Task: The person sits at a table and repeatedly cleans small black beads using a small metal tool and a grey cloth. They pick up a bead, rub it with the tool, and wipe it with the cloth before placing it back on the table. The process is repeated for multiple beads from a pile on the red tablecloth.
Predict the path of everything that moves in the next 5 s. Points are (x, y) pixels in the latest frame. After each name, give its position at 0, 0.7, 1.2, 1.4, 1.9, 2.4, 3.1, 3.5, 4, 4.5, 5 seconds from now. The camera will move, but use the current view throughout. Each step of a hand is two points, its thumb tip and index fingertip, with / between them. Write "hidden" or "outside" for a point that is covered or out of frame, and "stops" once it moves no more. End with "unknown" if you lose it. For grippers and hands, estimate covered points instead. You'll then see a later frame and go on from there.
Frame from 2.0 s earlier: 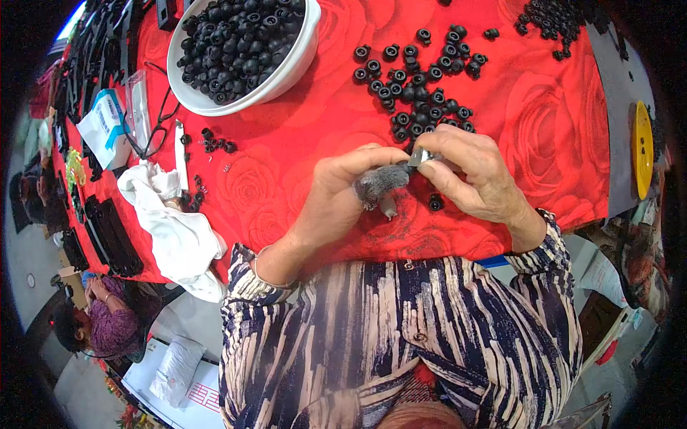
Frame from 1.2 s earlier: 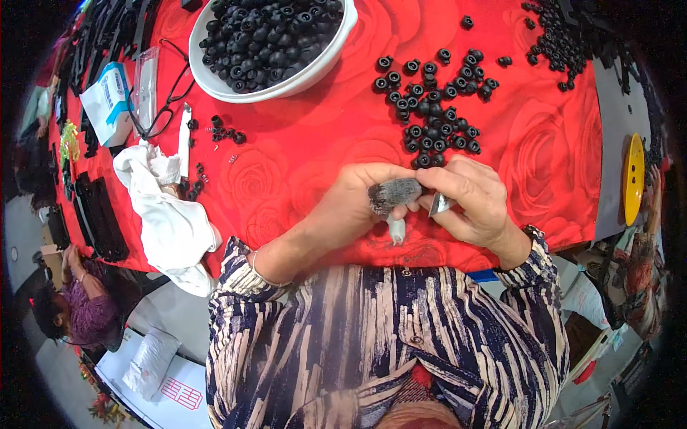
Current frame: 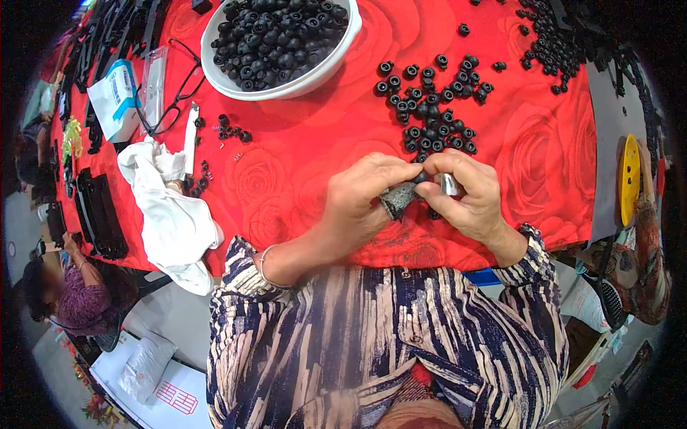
small metal blade: (448, 184) (455, 216) (450, 226) (445, 228) (432, 168) (430, 171) (427, 178) (430, 169) (428, 172) (427, 178) (429, 181)
black plastic bead: (422, 177) (422, 197) (423, 187) (416, 173) (417, 179) (417, 181) (417, 187) (416, 179) (415, 183) stops
left hand: (410, 193)/(420, 164) (406, 198)/(420, 200) (404, 191)/(421, 181) (401, 181)/(416, 169) (402, 189)/(420, 176) stops
right hand: (423, 188)/(430, 172) (425, 211)/(424, 184) (424, 202)/(429, 178) (422, 205)/(426, 185) (440, 176)/(432, 161) (437, 179)/(431, 163) (434, 188)/(429, 172) (438, 177)/(433, 162) (433, 181)/(430, 165) (433, 187)/(429, 170) (435, 189)/(431, 174)

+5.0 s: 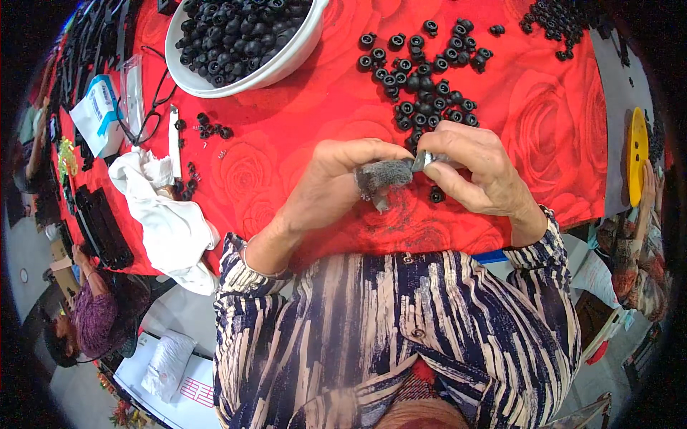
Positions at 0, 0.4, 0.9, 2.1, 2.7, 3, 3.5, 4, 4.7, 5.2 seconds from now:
small metal blade: (424, 160) (430, 188) (451, 204) (470, 150) (444, 177) (444, 177) (451, 197) (446, 190) (463, 193) (458, 206)
black plastic bead: (411, 166) (418, 178) (424, 176) hidden hidden hidden hidden hidden hidden hidden
black plastic bead: (437, 194) hidden hidden (428, 182) (415, 159) (414, 158) (417, 164) (421, 168) (426, 171) (425, 174)
left hand: (391, 173)/(411, 159) (406, 183)/(421, 191) (404, 174)/(417, 171) (418, 190)/(421, 173) (397, 159)/(410, 142) (391, 158)/(407, 161) (403, 163)/(416, 161) (408, 170)/(423, 163) (405, 169)/(429, 166) (410, 176)/(427, 169)
right hand: (432, 169)/(426, 152) (423, 190)/(421, 160) (419, 189)/(423, 167) (445, 128)/(458, 119) (432, 174)/(412, 145) (430, 175)/(416, 142) (418, 181)/(421, 148) (423, 188)/(413, 150) (423, 186)/(423, 157) (419, 188)/(424, 158)

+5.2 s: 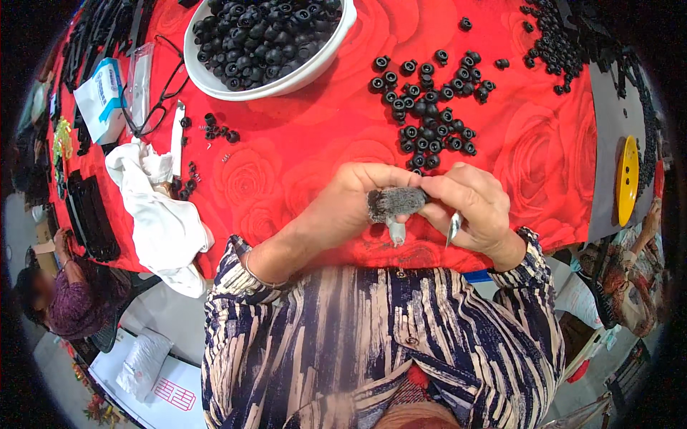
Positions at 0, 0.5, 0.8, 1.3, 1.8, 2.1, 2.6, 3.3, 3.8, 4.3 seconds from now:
small metal blade: (454, 226) (453, 230) (455, 173) (432, 167) (431, 168) stops
black plastic bead: (425, 195) (415, 172) (414, 172) (416, 177) stops
left hand: (411, 196)/(426, 190) (401, 182)/(417, 172) (400, 182)/(418, 167) (403, 187)/(419, 171) (402, 187)/(419, 172) (400, 185)/(419, 171) (401, 188)/(420, 176) (399, 184)/(420, 173) (396, 185)/(418, 173) (400, 181)/(417, 173)
right hand: (418, 208)/(428, 181) (421, 204)/(431, 186) (445, 191)/(442, 159) (436, 180)/(431, 155) (435, 181)/(430, 157) (436, 181)/(430, 157) (436, 184)/(430, 160) stops

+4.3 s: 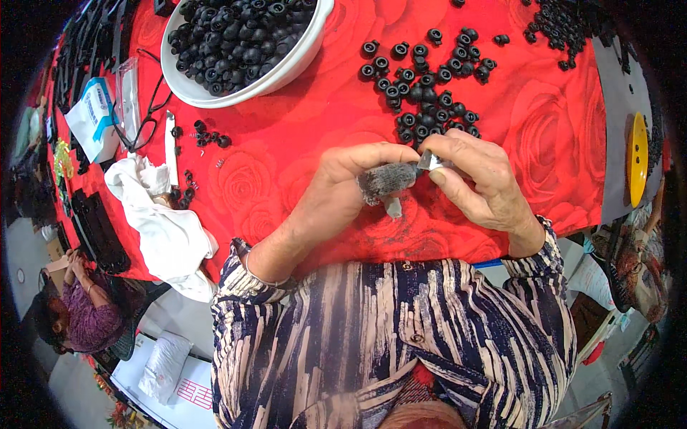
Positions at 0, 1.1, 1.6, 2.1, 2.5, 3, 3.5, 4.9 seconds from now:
small metal blade: (429, 161) (438, 203) (447, 232) (432, 155) (431, 163) (433, 176) (457, 169) (449, 167)
left hand: (400, 173)/(417, 163) (409, 181)/(426, 178) (403, 173)/(417, 155) (404, 179)/(420, 159) (401, 180)/(418, 166) (402, 180)/(422, 171) (414, 184)/(420, 161) (398, 172)/(414, 155)
right hand: (437, 175)/(430, 153) (430, 199)/(428, 166) (424, 201)/(428, 185) (441, 165)/(433, 144) (441, 171)/(432, 151) (444, 179)/(434, 161) (427, 185)/(431, 163) (437, 183)/(434, 158)

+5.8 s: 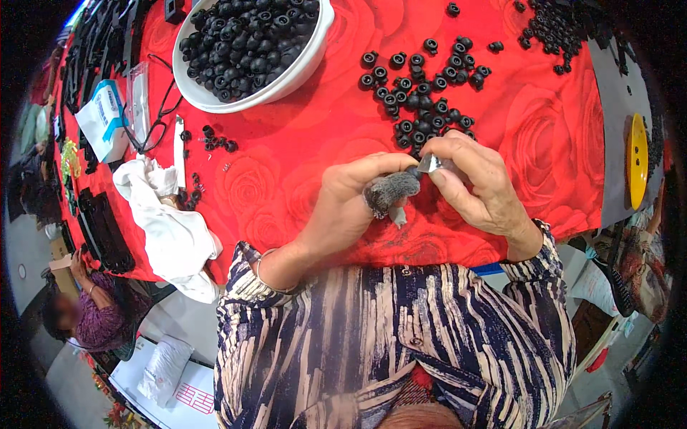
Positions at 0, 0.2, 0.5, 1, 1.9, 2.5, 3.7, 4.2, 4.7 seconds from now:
small metal blade: (430, 164) (428, 162) (427, 163) (426, 170) (426, 165) (425, 164) (424, 163) (442, 179) (445, 224)
right hand: (439, 174)/(430, 152) (438, 173)/(430, 151) (436, 175)/(430, 152) (438, 179)/(428, 162) (436, 175)/(427, 157) (434, 176)/(426, 157) (434, 174)/(427, 156) (432, 189)/(427, 159) (427, 194)/(428, 174)

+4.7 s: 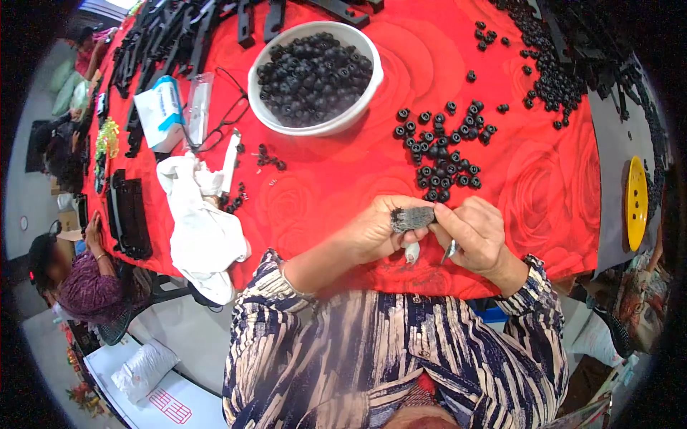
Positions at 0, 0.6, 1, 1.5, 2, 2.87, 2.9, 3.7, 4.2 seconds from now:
small metal blade: (450, 250) (444, 224) (443, 213) (449, 200) (451, 210) (452, 225) (451, 226) (467, 257) (459, 201)
black plastic bead: hidden hidden hidden (405, 145) (427, 215) (433, 216) (433, 216) (440, 220) (428, 209)
left hand: (420, 213)/(434, 209) (304, 107)/(306, 76) (381, 152)/(386, 140) (404, 155)/(403, 137) (420, 212)/(430, 207) (420, 207)/(435, 207) (420, 207)/(434, 208) (430, 225)/(442, 215) (420, 216)/(433, 205)
right hand: (437, 226)/(439, 206) (430, 207)/(439, 204) (434, 198)/(444, 193) (440, 188)/(448, 181) (436, 217)/(428, 195) (433, 228)/(435, 206) (433, 228)/(434, 206) (438, 235)/(446, 216) (458, 211)/(453, 194)

